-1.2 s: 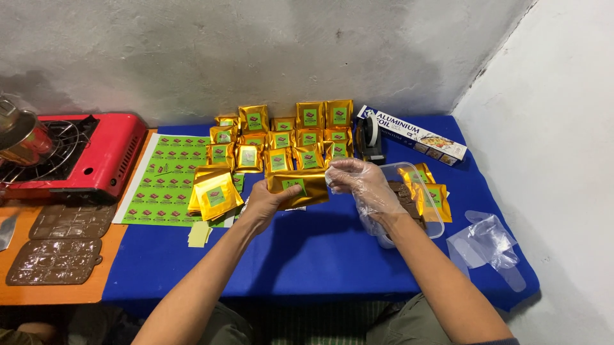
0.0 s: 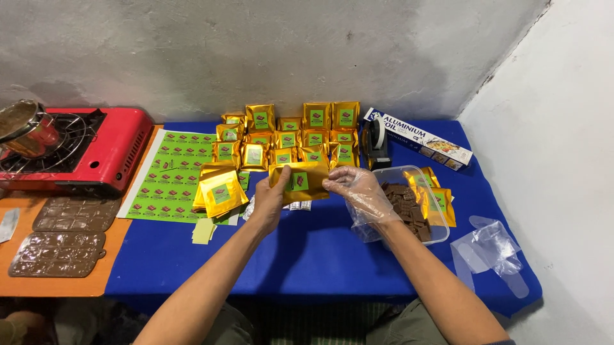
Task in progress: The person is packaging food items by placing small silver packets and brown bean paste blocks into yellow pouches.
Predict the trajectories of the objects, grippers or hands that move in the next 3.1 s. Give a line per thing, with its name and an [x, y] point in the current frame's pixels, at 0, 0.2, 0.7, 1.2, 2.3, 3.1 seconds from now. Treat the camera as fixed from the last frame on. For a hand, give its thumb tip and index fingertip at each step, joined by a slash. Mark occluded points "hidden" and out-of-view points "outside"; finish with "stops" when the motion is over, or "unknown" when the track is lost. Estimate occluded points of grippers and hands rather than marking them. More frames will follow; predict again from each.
gold foil pouch with green label: [299, 181] [301, 181] [309, 178] [312, 177] [320, 171] [321, 175]
left hand: [291, 164]/[293, 175] [282, 163]/[294, 177] [314, 190]/[308, 183] [293, 163]/[312, 176] [311, 183]/[309, 174] [297, 171]/[312, 179]
right hand: [321, 183]/[328, 174] [318, 185]/[325, 177] [319, 180]/[323, 168] [318, 182]/[319, 170] [318, 177]/[326, 178] [318, 181]/[315, 171]

